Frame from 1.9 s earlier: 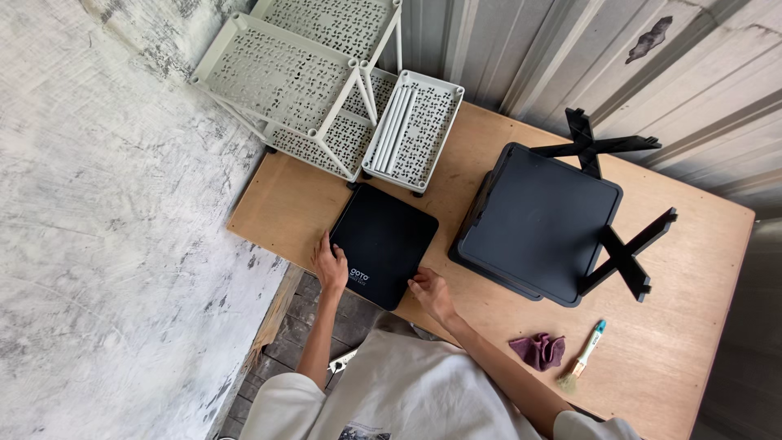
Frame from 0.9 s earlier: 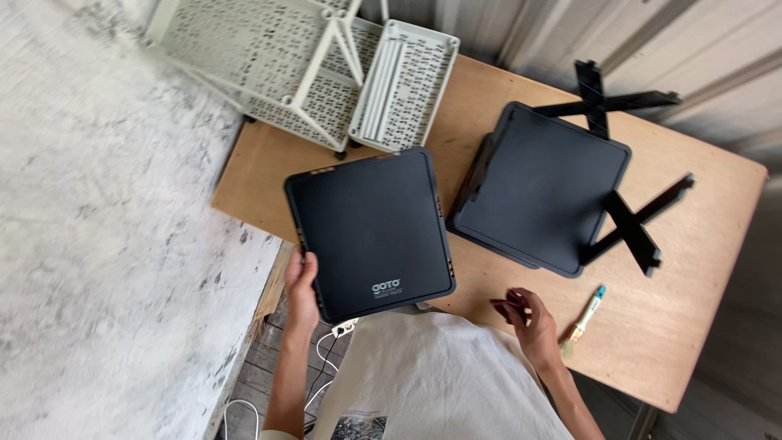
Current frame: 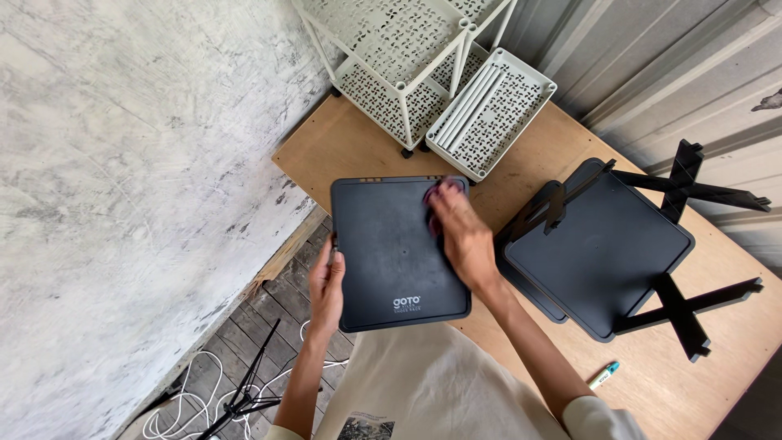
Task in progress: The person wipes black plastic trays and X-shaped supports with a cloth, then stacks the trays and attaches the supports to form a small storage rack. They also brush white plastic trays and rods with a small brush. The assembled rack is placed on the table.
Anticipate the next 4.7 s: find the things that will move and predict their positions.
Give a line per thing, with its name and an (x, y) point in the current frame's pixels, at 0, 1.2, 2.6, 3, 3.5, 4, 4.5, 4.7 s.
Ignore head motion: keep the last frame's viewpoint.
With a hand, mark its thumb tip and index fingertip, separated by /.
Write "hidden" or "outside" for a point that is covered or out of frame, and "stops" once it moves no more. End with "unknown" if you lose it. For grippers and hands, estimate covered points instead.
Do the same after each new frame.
black tray with goto logo: (401, 253) (420, 238) (406, 234) (395, 228) (376, 210) (401, 196) (529, 206) (637, 251)
purple cloth: (440, 202) (389, 257) (427, 198) (430, 214) (452, 239) (472, 282) (501, 363) (501, 363)
left hand: (338, 254)/(337, 229) (358, 234)/(360, 215) (351, 241)/(346, 220) (343, 239)/(337, 217) (325, 230)/(315, 207) (341, 216)/(332, 189) (442, 178)/(458, 173) (553, 189)/(561, 165)
right hand: (448, 226)/(434, 202) (420, 278)/(383, 265) (433, 216)/(427, 190) (434, 233)/(429, 207) (461, 252)/(454, 229) (476, 293)/(472, 269) (553, 365)/(553, 349) (708, 401)/(740, 371)

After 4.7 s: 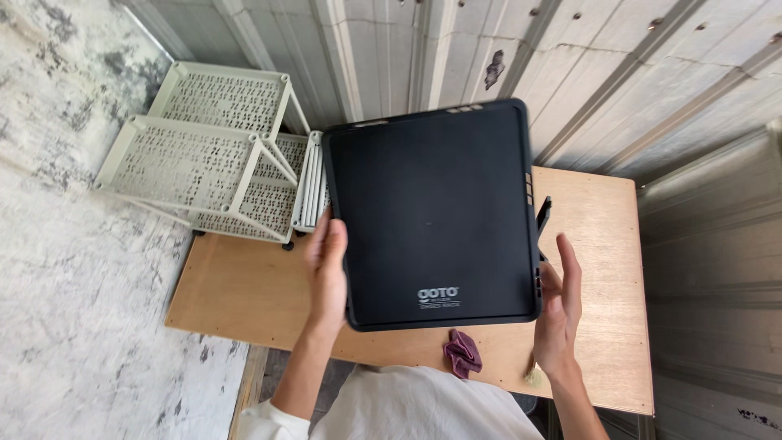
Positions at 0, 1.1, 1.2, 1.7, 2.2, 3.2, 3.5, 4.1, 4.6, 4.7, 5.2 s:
black tray with goto logo: (430, 220) (481, 218) (479, 219) (483, 217) (480, 214) (473, 215) (469, 215) (469, 216) (458, 223) (461, 222) (472, 219)
black rack with X-shaped supports: (542, 220) (542, 220) (542, 220) (542, 220) (542, 220) hidden hidden hidden (454, 301) (456, 300) (457, 296)
left hand: (335, 224)/(341, 199) (394, 246)/(408, 233) (396, 247)/(407, 233) (411, 274)/(403, 228) (409, 269)/(398, 221) (397, 270)/(389, 222) (394, 268)/(386, 221) (402, 263)/(386, 211) (398, 183)/(404, 192) (402, 181)/(412, 195) (390, 172)/(417, 174)
right hand: (549, 287)/(556, 248) (548, 257)/(560, 239) (541, 261)/(558, 243) (539, 265)/(569, 247) (546, 273)/(558, 239) (544, 279)/(545, 242) (537, 282)/(538, 245) (557, 240)/(546, 224) (534, 207)/(508, 221) (536, 210)/(510, 219) (550, 203)/(521, 207)

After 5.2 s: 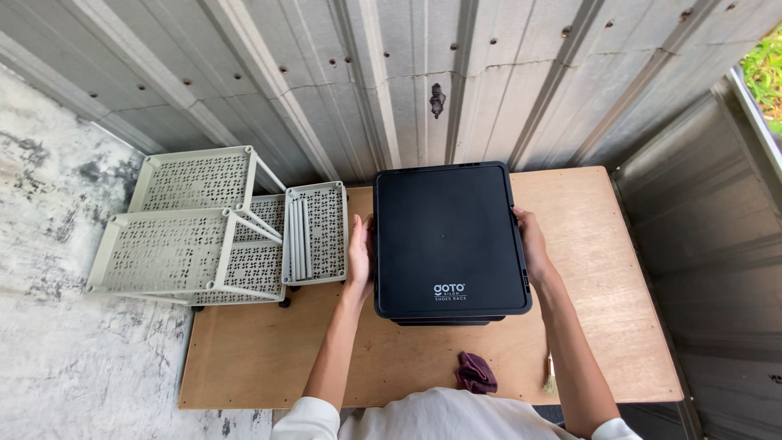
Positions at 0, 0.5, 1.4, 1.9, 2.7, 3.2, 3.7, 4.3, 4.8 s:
left hand: (358, 216)/(386, 210) (379, 226)/(392, 227) (426, 181)/(414, 171) (426, 181)/(408, 172) (424, 177)/(409, 170) (423, 175)/(411, 168) (418, 170)/(410, 167) (421, 167)/(403, 167) (418, 171)/(407, 175)
right hand: (519, 208)/(494, 218) (513, 202)/(488, 215) (487, 159)/(477, 170) (481, 163)/(476, 167) (488, 168)/(470, 160) (471, 177)/(463, 172) (474, 180)/(468, 175) (491, 183)/(481, 174) (500, 163)/(470, 171)

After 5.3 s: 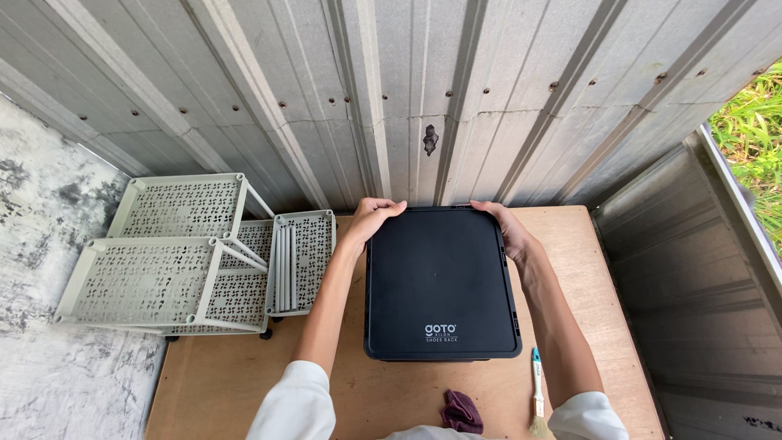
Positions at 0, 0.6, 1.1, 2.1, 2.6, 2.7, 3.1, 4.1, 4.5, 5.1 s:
black tray with goto logo: (440, 281) (434, 270) (425, 259) (419, 261) (439, 265) (444, 263) (520, 217) (577, 212) stops
black rack with X-shaped supports: (434, 351) (434, 351) (434, 351) (434, 351) (435, 345) (437, 347) (490, 300) (544, 247) stops
purple cloth: (461, 412) (461, 412) (461, 412) (461, 412) (461, 412) (461, 412) (461, 412) (461, 412) (461, 412) (465, 380)
white perforated tray: (302, 262) (302, 262) (302, 262) (302, 262) (302, 262) (302, 262) (302, 262) (302, 262) (302, 262) (318, 248)
left hand: (404, 204)/(405, 213) (395, 209)/(387, 187) (430, 251)/(418, 199) (364, 264)/(361, 238) (373, 318)/(373, 311) (376, 315)/(375, 308) (433, 265)/(430, 249) (471, 249)/(463, 237) (308, 304)/(287, 317) (307, 290)/(308, 289)
right hand: (474, 202)/(462, 213) (470, 207)/(485, 184) (437, 232)/(449, 193) (497, 259)/(504, 233) (493, 310)/(479, 313) (500, 307)/(483, 308) (564, 269)/(544, 267) (649, 240)/(639, 231) (502, 346)/(499, 334) (458, 392)/(461, 365)

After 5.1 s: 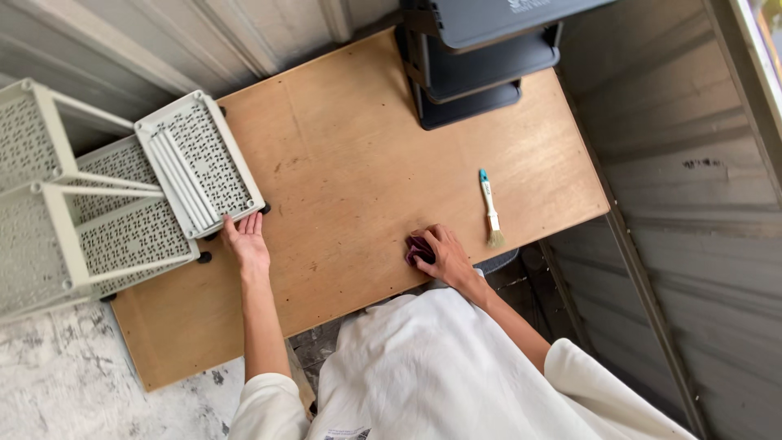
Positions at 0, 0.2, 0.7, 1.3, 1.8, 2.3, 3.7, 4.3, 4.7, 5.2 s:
purple cloth: (419, 249) (421, 249) (433, 244) (453, 238) (443, 268) (418, 281) stops
white perforated tray: (199, 164) (202, 166) (297, 189) (356, 231) (368, 238) (362, 248) (388, 215) (375, 256) (370, 261) (377, 263)
white perforated tray with wheels: hidden hidden hidden hidden hidden hidden (298, 287) (262, 310) (251, 321) (251, 321)
left hand: (221, 213)/(226, 209) (222, 215)/(229, 210) (287, 250)/(292, 238) (301, 259)/(311, 252) (315, 256)/(311, 248) (313, 255)/(317, 258) (248, 307)/(244, 300) (208, 331)/(205, 326) (251, 308)/(233, 305) (365, 260)/(364, 245)
right hand: (416, 259)/(414, 233) (419, 257)/(416, 234) (424, 241)/(420, 229) (471, 208)/(460, 200) (449, 209)/(448, 197) (428, 217)/(427, 204) (468, 188)/(467, 177) (447, 218)/(447, 209) (440, 229)/(442, 218) (493, 214)/(512, 190)

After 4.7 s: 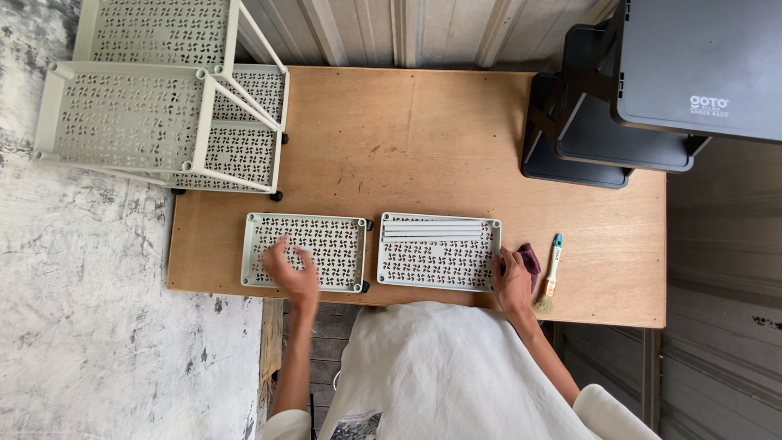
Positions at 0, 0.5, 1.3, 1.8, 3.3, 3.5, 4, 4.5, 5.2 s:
small brush with teal tip: (551, 273) (573, 265) (646, 275) (623, 265) (571, 255) (610, 243) (646, 213) hidden (589, 260)
white plastic rod: hidden (433, 235) (459, 226) (462, 233) (445, 219) (446, 219) (438, 227) (437, 208) (434, 198)
left hand: (298, 246)/(287, 235) (412, 252)/(418, 239) (436, 255)/(438, 251) (433, 261)/(427, 234) (431, 249)/(430, 224) (428, 250)/(429, 226) (426, 256)/(426, 234) (421, 249)/(424, 239) (416, 235)/(429, 232)
right hand: (494, 256)/(500, 247) (548, 265)/(576, 252) (522, 248)/(523, 244) (533, 241)/(537, 241) (483, 237)/(486, 234) (503, 225)/(499, 226) (500, 210)/(504, 208) (464, 237)/(467, 232) (462, 232)/(461, 224)

